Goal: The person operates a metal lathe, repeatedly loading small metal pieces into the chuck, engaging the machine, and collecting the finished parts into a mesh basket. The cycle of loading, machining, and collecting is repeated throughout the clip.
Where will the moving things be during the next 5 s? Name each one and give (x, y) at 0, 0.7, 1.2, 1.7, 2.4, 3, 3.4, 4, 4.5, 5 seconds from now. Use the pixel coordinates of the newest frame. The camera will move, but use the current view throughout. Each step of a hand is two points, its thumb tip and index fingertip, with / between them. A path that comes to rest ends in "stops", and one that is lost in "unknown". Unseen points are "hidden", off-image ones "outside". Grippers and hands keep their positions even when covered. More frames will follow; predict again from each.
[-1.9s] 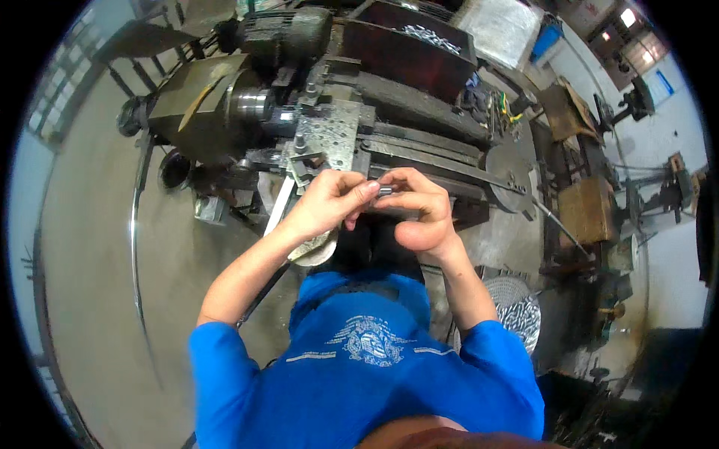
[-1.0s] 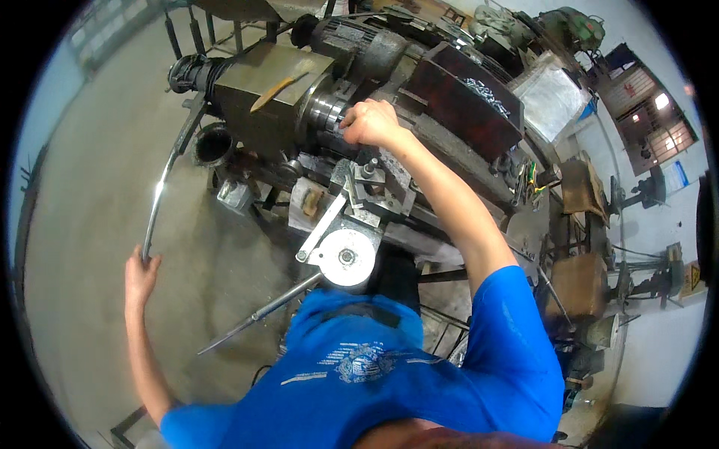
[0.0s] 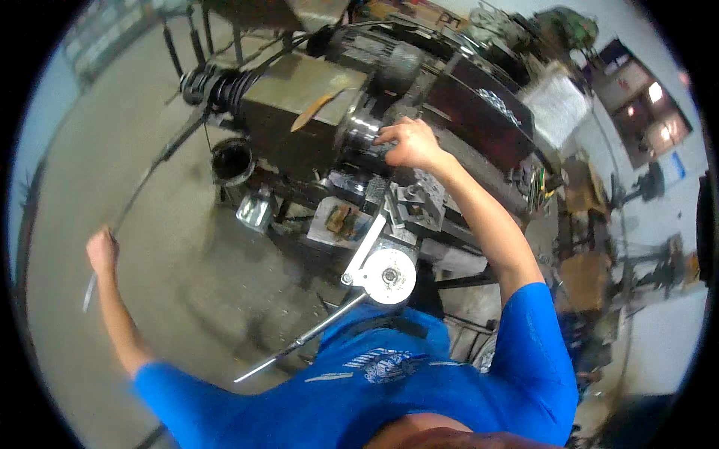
long steel collet lever: (137, 193) (154, 196) stops
steel lever with dark disc: (570, 297) (570, 297) (562, 296) (546, 318) (528, 332) (517, 343) stops
lathe carriage with tool posts: (418, 196) (418, 196) (384, 184) (385, 179) (401, 181) (369, 175) (364, 176) (366, 176) (370, 177) (374, 179)
left hand: (104, 238)/(105, 236) (212, 198)/(210, 195) (229, 292)/(233, 283) (311, 332)/(308, 318) (309, 327)/(308, 317) (319, 320)/(320, 311) (323, 323)/(325, 320) stops
right hand: (392, 159)/(381, 143) (535, 289)/(536, 273) (554, 297)/(560, 285) (542, 321)/(547, 317) (521, 337)/(526, 337) (503, 397)/(506, 400) (501, 403)/(504, 408) (499, 404)/(501, 411) stops

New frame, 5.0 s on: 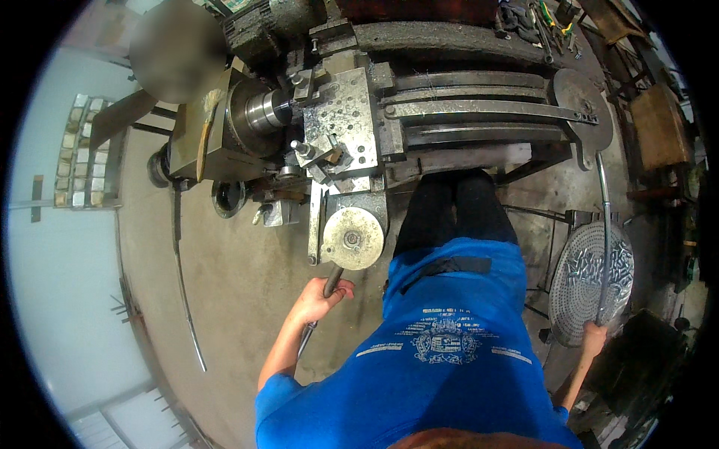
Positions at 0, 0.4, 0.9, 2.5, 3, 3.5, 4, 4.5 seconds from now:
steel lever with dark disc: (608, 238) (605, 240) (604, 238) (600, 243) (594, 252) (597, 256) (597, 234) (633, 175)
left hand: (342, 294)/(350, 290) (341, 294)/(349, 290) (343, 294)/(350, 289) (342, 293)/(351, 287) (332, 292)/(340, 290) (331, 285)/(337, 283) (339, 289)/(344, 287) (331, 296)/(342, 289)
right hand: (589, 325)/(595, 330) (587, 326)/(594, 330) (582, 327)/(588, 332) (575, 334)/(577, 333) (566, 334)/(569, 338) (556, 340)/(560, 344) (573, 264)/(599, 249) (636, 183)/(641, 183)

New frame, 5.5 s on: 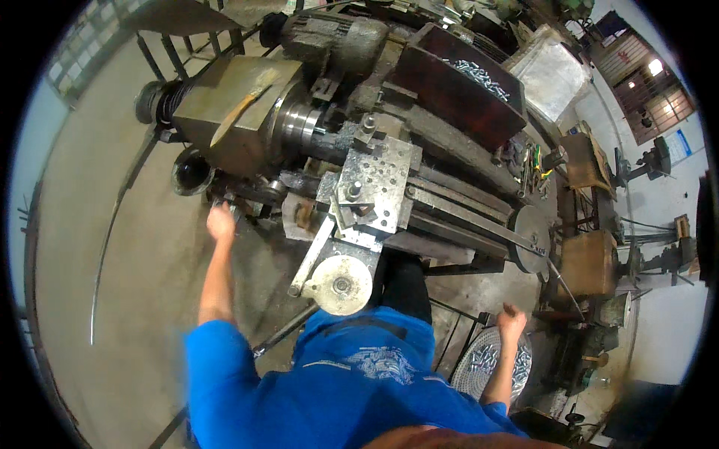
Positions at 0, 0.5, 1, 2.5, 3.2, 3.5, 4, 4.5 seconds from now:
long steel collet lever: (112, 222) (112, 222) (125, 246) (152, 236) stops
left hand: (228, 203)/(220, 209) (200, 209)/(195, 202) (120, 263)/(121, 272) (252, 219)/(246, 203) (274, 193)/(274, 173) (262, 211)/(263, 192) (270, 222)/(267, 203) (438, 279)/(427, 268)
right hand: (504, 313)/(508, 303) (430, 150)/(421, 126) (333, 134)/(322, 130) (458, 148)/(468, 108) (477, 363)/(482, 359) (480, 338)/(483, 338) (484, 335)/(490, 331) (438, 321)/(439, 284)

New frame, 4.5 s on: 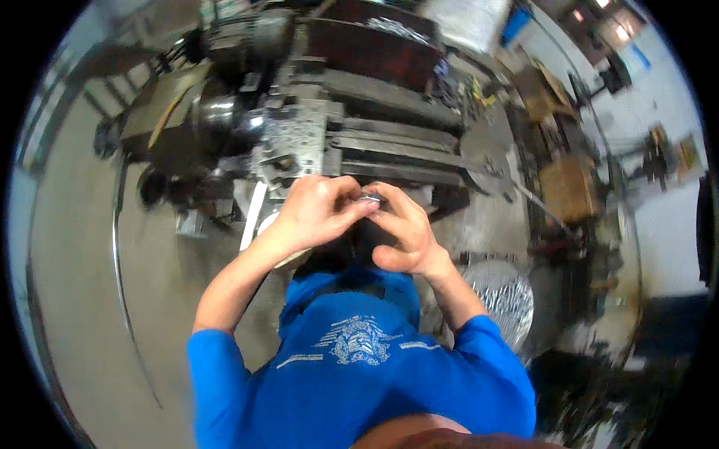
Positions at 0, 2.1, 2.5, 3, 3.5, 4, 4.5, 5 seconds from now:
small metal cylinder: (370, 200) (236, 123) (238, 118) (239, 113) (239, 113) (239, 113) hidden hidden
long steel collet lever: (116, 258) (117, 256) (95, 269) (93, 257) stops
steel lever with dark disc: (544, 209) (544, 209) (544, 209) (544, 209) (546, 209) (538, 209) (516, 252) (506, 257)
lathe carriage with tool posts: (297, 137) (297, 137) (297, 137) (297, 137) (297, 137) (282, 152) (285, 142) (289, 140)
left hand: (365, 205)/(354, 200) (136, 321)/(131, 315) (90, 307)/(88, 301) (142, 251)/(140, 248) (176, 233)/(170, 228) (218, 303)/(213, 289) (257, 313)/(252, 305) (256, 313)/(252, 304)
right hand: (380, 249)/(365, 208) (254, 122)/(246, 117) (263, 118)/(257, 114) (356, 122)/(335, 100) (510, 197)/(508, 182) (537, 212)/(540, 205) (517, 258)/(523, 256) (505, 269)/(512, 263)

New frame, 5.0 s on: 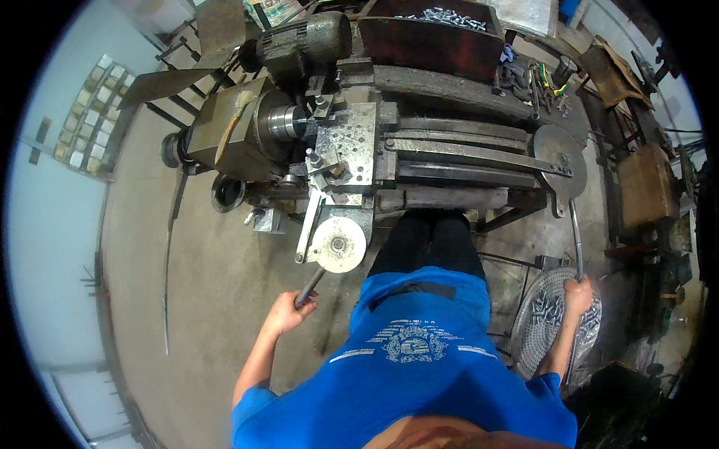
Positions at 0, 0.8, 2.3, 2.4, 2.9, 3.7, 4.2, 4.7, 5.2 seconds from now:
steel lever with dark disc: (580, 267) (581, 278) (579, 281) (579, 281) (577, 282) (574, 282) (572, 285) (570, 284) (560, 278)
left hand: (315, 306)/(313, 297) (316, 300)/(321, 297) (318, 297)/(323, 295) stops
right hand: (573, 283)/(581, 277) (566, 354)/(571, 360) (560, 361)/(565, 365) (559, 360)/(566, 365) (556, 362)/(564, 366) (550, 364)/(558, 370) (547, 365)/(555, 371) (544, 367)/(548, 375) (543, 328)/(559, 321)

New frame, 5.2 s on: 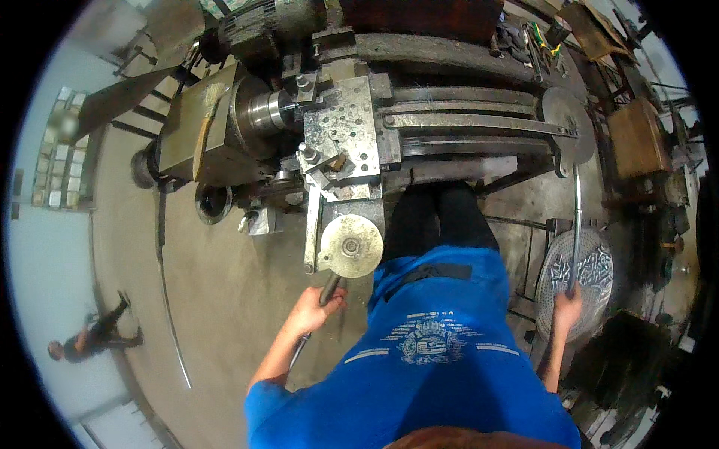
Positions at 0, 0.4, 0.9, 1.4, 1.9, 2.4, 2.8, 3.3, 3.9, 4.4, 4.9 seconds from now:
small metal cylinder: hidden hidden (273, 117) hidden hidden hidden hidden (287, 128) (406, 30) hidden hidden
long steel collet lever: (163, 276) (163, 276) (163, 276) (163, 276) (163, 276) (167, 281) (192, 290) (164, 302) stops
steel lever with dark disc: (576, 245) (603, 217) (623, 171) stops
wooden-handled brush: (203, 131) (203, 131) (203, 131) (203, 131) (203, 131) (203, 131) (203, 131) (203, 131) (203, 131) (197, 136) (265, 135)
left hand: (339, 300)/(341, 294) (329, 304)/(332, 296) (317, 291)/(323, 287) (254, 216)/(248, 221) (246, 227)/(242, 223) (166, 297)/(172, 302) (210, 300)/(210, 311) (208, 274)/(193, 266) (209, 185)/(188, 169) (207, 160)/(193, 149) (260, 152)/(265, 163)
right hand: (560, 294)/(575, 285) (597, 225)/(605, 215) (615, 174)/(625, 165) (557, 228)/(559, 218) (438, 83)/(416, 63) (288, 116)/(287, 115) (284, 112)/(285, 107) (319, 152)/(286, 146) (432, 64)/(406, 40) (435, 129)/(415, 101) (476, 167)/(461, 141)

